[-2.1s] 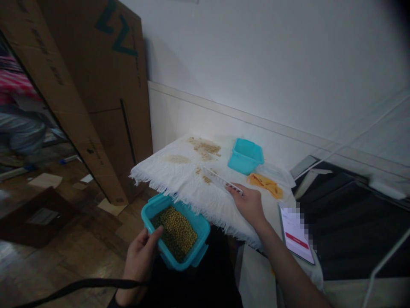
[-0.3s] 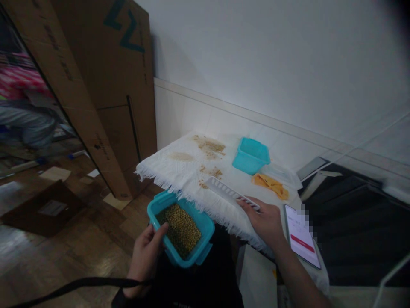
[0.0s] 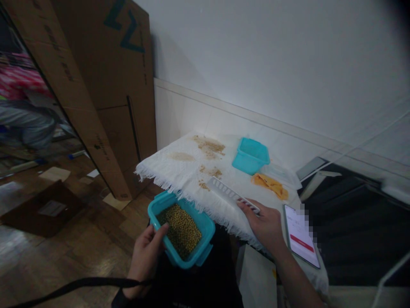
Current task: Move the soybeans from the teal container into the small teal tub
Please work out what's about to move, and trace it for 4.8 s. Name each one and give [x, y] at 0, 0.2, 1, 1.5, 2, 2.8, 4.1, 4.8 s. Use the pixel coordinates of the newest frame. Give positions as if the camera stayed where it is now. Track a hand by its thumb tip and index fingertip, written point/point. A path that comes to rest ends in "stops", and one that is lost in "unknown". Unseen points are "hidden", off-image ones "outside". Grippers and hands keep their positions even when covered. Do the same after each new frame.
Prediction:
white ribbed plastic scraper: [233, 196] [233, 196] [222, 206] [226, 189] [226, 194] [222, 190] [235, 187] [234, 186]
left hand: [168, 226]/[169, 229] [169, 226]/[170, 228] [166, 224]/[168, 222] [164, 223]/[167, 223] [162, 223]/[164, 226] [162, 221]/[165, 220] stops
right hand: [242, 204]/[238, 200] [241, 205]/[236, 201] [229, 214]/[224, 209] [235, 197]/[232, 193] [234, 204]/[230, 200] [229, 198]/[228, 194] [245, 195]/[243, 191] [241, 193]/[239, 189]

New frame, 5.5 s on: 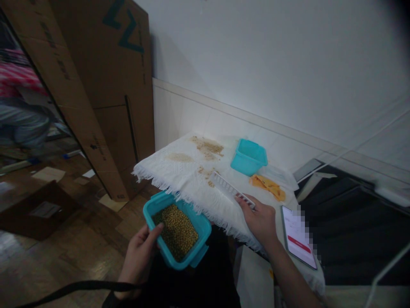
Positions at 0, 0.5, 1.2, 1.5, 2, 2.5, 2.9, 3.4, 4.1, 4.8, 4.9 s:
white ribbed plastic scraper: [231, 189] [233, 196] [224, 196] [221, 199] [228, 181] [222, 184] [220, 186] [219, 190] [217, 195] [225, 192] [234, 179]
right hand: [240, 199]/[238, 194] [241, 206]/[238, 201] [232, 204]/[230, 200] [229, 206]/[226, 202] [236, 189]/[235, 185] [231, 190]/[229, 187] [230, 195]/[227, 192] [228, 199]/[225, 195] [225, 202]/[222, 198] [232, 199]/[230, 195] [241, 188]/[241, 184]

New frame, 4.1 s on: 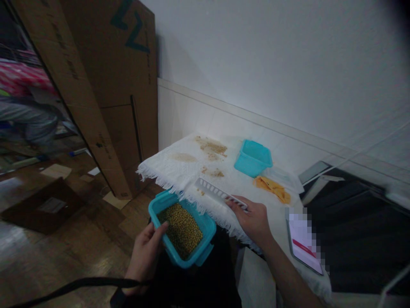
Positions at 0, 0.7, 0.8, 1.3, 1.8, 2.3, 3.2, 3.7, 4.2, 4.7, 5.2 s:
white ribbed plastic scraper: [221, 195] [229, 192] [238, 180] [237, 179] [245, 185] [245, 190] [234, 192] [230, 190] [226, 195] [244, 186] [241, 189]
loose soybeans: [212, 174] [212, 173] [210, 172] [212, 175] [212, 177] [212, 177] [209, 179] [207, 182] [207, 183] [212, 175] [211, 176]
left hand: [169, 224]/[172, 218] [168, 224]/[171, 221] [168, 225]/[170, 221] [167, 224]/[170, 220] [170, 226]/[171, 226] [170, 227]/[173, 224] [171, 227]/[174, 224] [170, 226]/[173, 221] [172, 226]/[174, 226] [172, 226]/[174, 224] [172, 226]/[174, 223]
right hand: [230, 202]/[226, 199] [237, 200]/[235, 196] [246, 188]/[245, 185] [244, 186]/[243, 185] [251, 193]/[250, 191] [252, 198]/[251, 196] [243, 200]/[241, 198] [238, 198]/[235, 195] [234, 203]/[231, 199] [251, 195]/[251, 191] [248, 197]/[247, 194]

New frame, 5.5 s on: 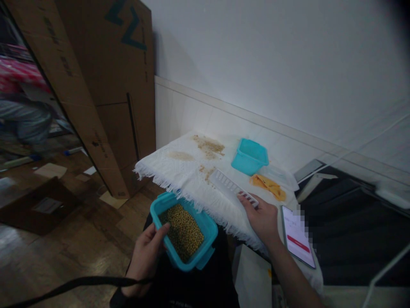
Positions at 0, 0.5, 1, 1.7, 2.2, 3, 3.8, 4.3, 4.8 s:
white ribbed plastic scraper: [234, 188] [224, 181] [222, 181] [222, 185] [220, 188] [229, 172] [222, 172] [218, 174] [217, 177]
loose soybeans: [208, 175] [206, 180] [206, 183] [204, 186] [202, 189] [206, 172] [203, 177] [203, 180] [201, 183]
right hand: [242, 196]/[241, 193] [232, 187]/[230, 185] [230, 190]/[228, 187] [230, 193]/[228, 190] [228, 194]/[225, 192] [236, 179]/[235, 176] [228, 177]/[227, 177] [225, 180]/[224, 180] [224, 183]/[223, 182]

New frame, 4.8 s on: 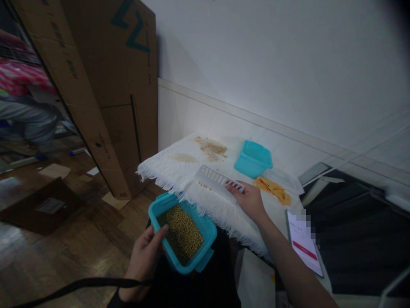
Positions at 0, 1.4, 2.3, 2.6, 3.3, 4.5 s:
white ribbed plastic scraper: [220, 180] [218, 184] [224, 172] [218, 165] [213, 167] [208, 169]
loose soybeans: [204, 186] [200, 190] [201, 174] [201, 174] [198, 174] [194, 179]
right hand: [228, 186]/[226, 185] [225, 192]/[223, 192] [229, 179]/[229, 178] [223, 171]/[224, 174] [218, 171]/[220, 178] [213, 174]/[215, 182]

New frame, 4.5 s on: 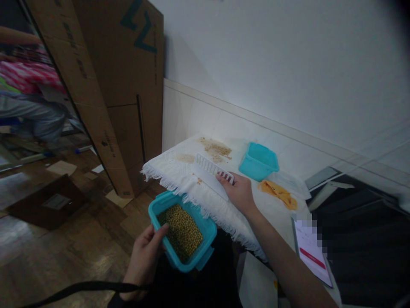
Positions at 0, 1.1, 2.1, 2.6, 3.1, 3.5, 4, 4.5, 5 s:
teal container with soybeans: [183, 232] [174, 225] [167, 214] [168, 214] [169, 219] [176, 229] stops
white ribbed plastic scraper: [213, 171] [209, 174] [197, 174] [195, 185] [230, 171] [235, 168] [230, 169] [219, 175] [217, 177]
loose soybeans: [199, 181] [195, 184] [192, 186] hidden hidden hidden hidden hidden hidden
left hand: [169, 226]/[171, 224] [160, 222]/[162, 220] [154, 209]/[157, 206] [155, 209]/[157, 207] [156, 216]/[158, 214] [164, 222]/[164, 221] stops
right hand: [219, 176]/[220, 184] [215, 179]/[214, 184] [204, 180]/[202, 177] [204, 193]/[200, 187] [236, 178]/[237, 175] [241, 171]/[242, 176] [236, 172]/[239, 180] [226, 178]/[226, 180] [224, 183]/[222, 183]

